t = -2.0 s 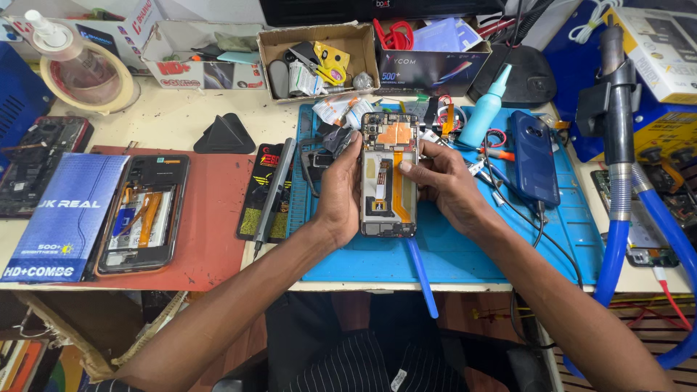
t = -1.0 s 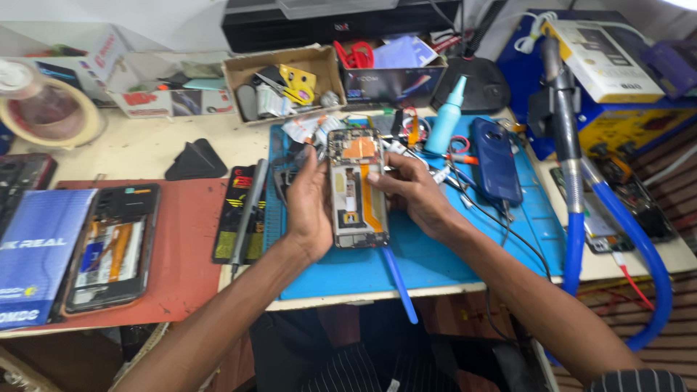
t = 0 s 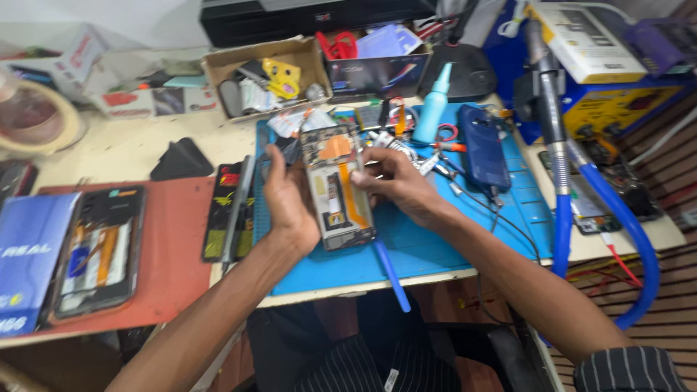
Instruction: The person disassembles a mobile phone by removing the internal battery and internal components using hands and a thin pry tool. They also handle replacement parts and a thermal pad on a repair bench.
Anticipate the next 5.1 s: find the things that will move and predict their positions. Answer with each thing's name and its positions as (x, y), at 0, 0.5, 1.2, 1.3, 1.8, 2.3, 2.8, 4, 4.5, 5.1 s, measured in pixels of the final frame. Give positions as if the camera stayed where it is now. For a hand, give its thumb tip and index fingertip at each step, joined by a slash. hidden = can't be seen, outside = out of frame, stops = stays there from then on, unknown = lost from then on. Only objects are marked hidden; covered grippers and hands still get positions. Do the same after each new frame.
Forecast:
opened phone with exposed circuit board: (338, 187) (349, 172) (353, 174) (356, 179) (356, 181) (357, 184) (355, 185) (355, 190) stops
left hand: (266, 146)/(328, 145) (330, 160)/(340, 141) (347, 180)/(348, 140) (353, 184)/(354, 141) (356, 188)/(358, 143) (359, 190)/(359, 144) (359, 190)/(358, 143) (357, 183)/(362, 151) (341, 168)/(353, 155) (344, 177)/(348, 149)
right hand: (354, 177)/(351, 171) (368, 162)/(370, 164) (371, 148)/(384, 145) (361, 162)/(366, 153) (359, 165)/(356, 150) (358, 165)/(357, 153) (357, 168)/(356, 158) (363, 176)/(348, 164) (372, 158)/(374, 129) (368, 153)/(365, 131)

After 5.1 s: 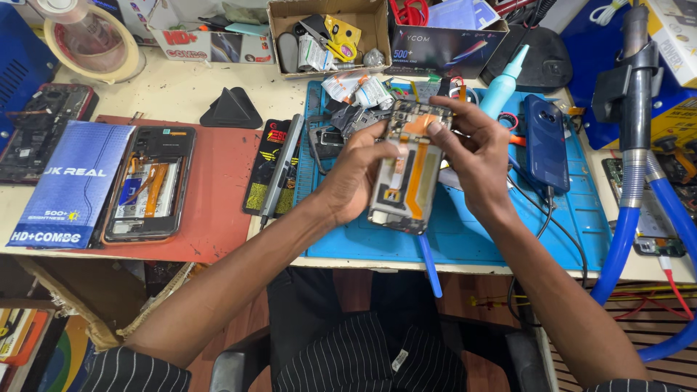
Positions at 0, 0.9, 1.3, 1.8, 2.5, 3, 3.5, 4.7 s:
opened phone with exposed circuit board: (409, 167) (417, 164) (413, 165) (393, 151) (380, 156) (379, 156) (382, 155) (383, 135)
white phone battery with yellow edges: (450, 177) (450, 177) (450, 177) (450, 177) (426, 150) (428, 147) (452, 130) (394, 149)
left hand: (401, 150)/(408, 120) (411, 156)/(404, 104) (408, 147)/(400, 108) (387, 133)/(388, 116) (374, 133)/(373, 123) (370, 137)/(371, 127) (371, 133)/(370, 126) (354, 114)/(377, 102)
right hand: (432, 127)/(432, 102) (439, 124)/(440, 98) (434, 127)/(436, 98) (467, 113)/(457, 94) (421, 149)/(427, 140) (412, 158)/(434, 119) (449, 118)/(449, 107) (388, 168)/(407, 135)

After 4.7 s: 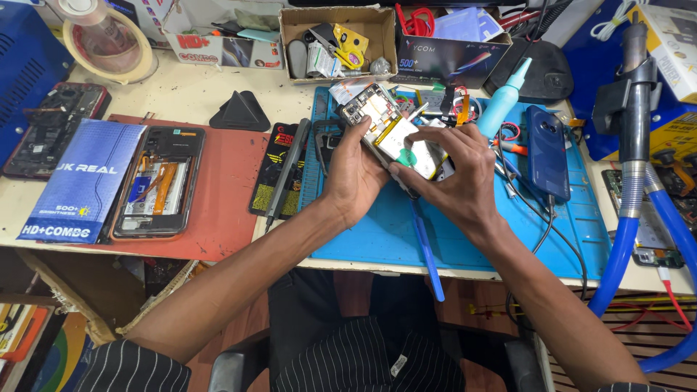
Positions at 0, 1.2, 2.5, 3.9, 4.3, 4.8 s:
opened phone with exposed circuit board: (390, 139) (406, 155) (410, 163) (408, 164) (397, 156) (413, 146)
white phone battery with yellow edges: (405, 149) (412, 167) (406, 179) (404, 181) (401, 170) (432, 150)
left hand: (363, 119)/(384, 108) (406, 155)/(399, 122) (422, 160)/(406, 122) (422, 159)/(406, 123) (404, 148)/(382, 108) (322, 92)/(390, 100)
right hand: (394, 171)/(414, 139) (443, 134)/(439, 116) (435, 140)/(425, 131) (431, 142)/(425, 135) (446, 127)/(418, 125) (462, 157)/(452, 134)

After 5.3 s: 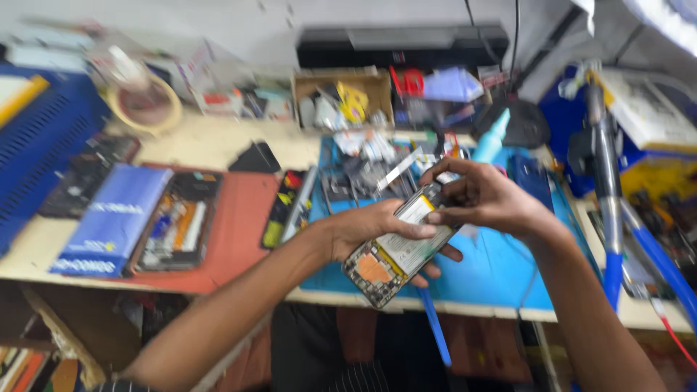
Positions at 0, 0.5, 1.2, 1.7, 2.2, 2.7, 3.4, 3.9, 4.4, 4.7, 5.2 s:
opened phone with exposed circuit board: (401, 244) (397, 209) (375, 270) (373, 265) (363, 244) (388, 260) (365, 251) (345, 188) (375, 174) (378, 176) (379, 190)
white phone battery with yellow edges: (411, 234) (409, 206) (390, 264) (387, 259) (376, 238) (403, 259) (378, 247) (356, 177) (385, 164) (388, 166) (390, 181)
bunch of colored rubber bands: hidden hidden hidden (325, 71) (325, 40) (354, 131) (299, 128) (319, 129) stops
left hand: (432, 227)/(447, 224) (421, 208)/(435, 207) (409, 267)/(414, 264) (409, 265)/(418, 272) (395, 245)/(408, 249) (425, 270)/(433, 271) (399, 252)/(407, 250) (377, 169)/(394, 181) (401, 150)/(412, 159) (405, 157)/(413, 169) (406, 170)/(414, 182)
right hand: (433, 220)/(423, 187) (378, 114)/(367, 104) (321, 93)/(316, 93) (333, 75)/(326, 65) (326, 35)/(322, 35) (360, 128)/(351, 120) (315, 118)/(306, 107) (407, 143)/(397, 132) (431, 184)/(427, 170) (424, 181)/(423, 175) (435, 193)/(430, 184)

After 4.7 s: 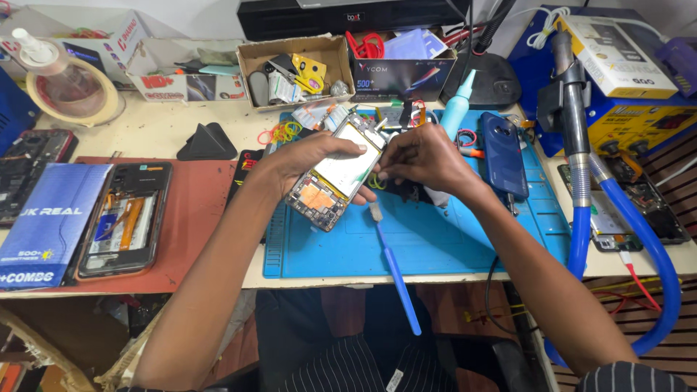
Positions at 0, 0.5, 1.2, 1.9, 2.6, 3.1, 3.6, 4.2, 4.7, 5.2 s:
opened phone with exposed circuit board: (337, 172) (338, 186) (334, 188) (338, 163) (354, 202) (338, 193) (308, 161) (350, 232) (308, 151) (313, 161)
white phone battery with yellow edges: (346, 161) (348, 176) (346, 177) (342, 150) (366, 197) (350, 186) (316, 149) (362, 229) (317, 140) (321, 149)
yellow-green rubber band: (377, 179) (384, 190) (399, 170) (391, 139) (401, 151) (389, 159) (342, 113) (401, 209) (347, 109) (367, 117)
left hand: (361, 150)/(373, 162) (362, 163)/(374, 175) (365, 165)/(378, 186) (344, 117)/(378, 138) (396, 180)/(398, 197) (376, 166)/(388, 144) (326, 113)/(344, 122) (397, 222)/(393, 234) (334, 111)/(345, 122) (329, 109)/(362, 125)
right hand: (385, 174)/(384, 168) (396, 185)/(389, 176) (404, 165)/(400, 153) (403, 144)/(395, 141) (410, 166)/(389, 150) (385, 175)/(395, 177) (410, 150)/(396, 168) (400, 155)/(413, 176) (412, 141)/(405, 176) (417, 155)/(414, 172)

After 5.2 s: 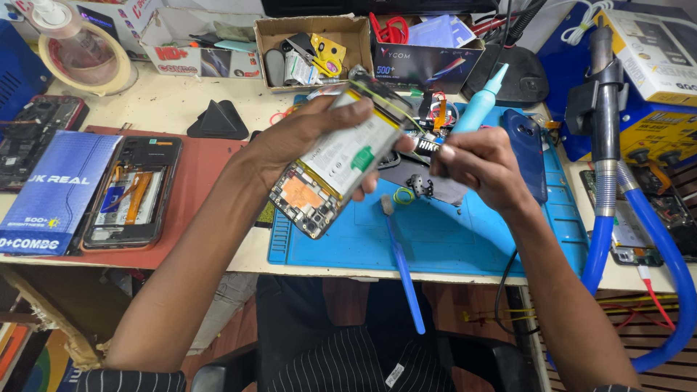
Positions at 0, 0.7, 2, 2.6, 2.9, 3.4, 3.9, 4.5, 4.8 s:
opened phone with exposed circuit board: (340, 156) (354, 206) (369, 161) (375, 195) (349, 163) (346, 173) (351, 171) stops
white phone battery with yellow edges: (350, 144) (367, 200) (365, 147) (368, 204) (347, 176) (343, 186) stops
yellow-green rubber band: (399, 111) (403, 167) (351, 107) (340, 233) (339, 210) (330, 220) stops
yellow-green rubber band: (404, 195) hidden hidden hidden (399, 198) (397, 174) (394, 155) (400, 157) (394, 163)
left hand: (364, 102)/(394, 121) (403, 187)/(405, 195) (353, 115)/(367, 114) (400, 159)/(415, 170) (360, 131)/(379, 141) (364, 149)/(382, 157) (372, 145)/(385, 157) (369, 147)/(391, 160) (370, 153)/(382, 155)
right hand: (447, 155)/(441, 173) (426, 175)/(414, 173) (408, 172)/(391, 159) (400, 136)/(393, 111) (419, 192)/(411, 186) (408, 174)/(406, 173) (404, 162)/(404, 163) (410, 165)/(410, 163) (403, 171)/(405, 169)

